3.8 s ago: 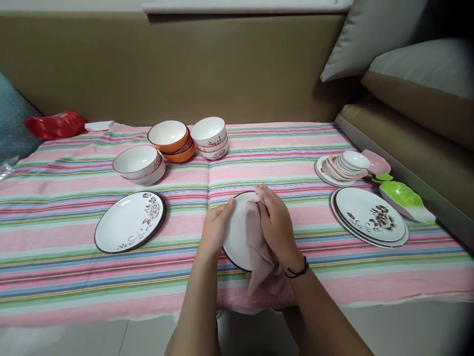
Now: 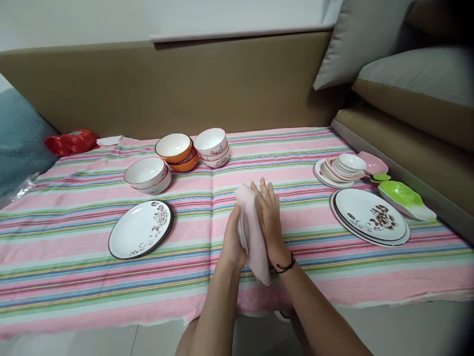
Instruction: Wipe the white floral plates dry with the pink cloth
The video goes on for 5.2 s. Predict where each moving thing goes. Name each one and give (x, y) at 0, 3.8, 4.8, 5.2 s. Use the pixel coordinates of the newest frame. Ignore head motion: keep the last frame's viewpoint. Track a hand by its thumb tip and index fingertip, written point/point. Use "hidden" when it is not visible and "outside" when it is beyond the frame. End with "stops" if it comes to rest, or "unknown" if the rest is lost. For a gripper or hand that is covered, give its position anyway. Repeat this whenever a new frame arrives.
white floral plate: (244, 223) (240, 203) (342, 191) (391, 210)
left hand: (241, 204)/(251, 201) (244, 212)/(247, 207) (247, 228)/(245, 218) (248, 225)/(245, 216)

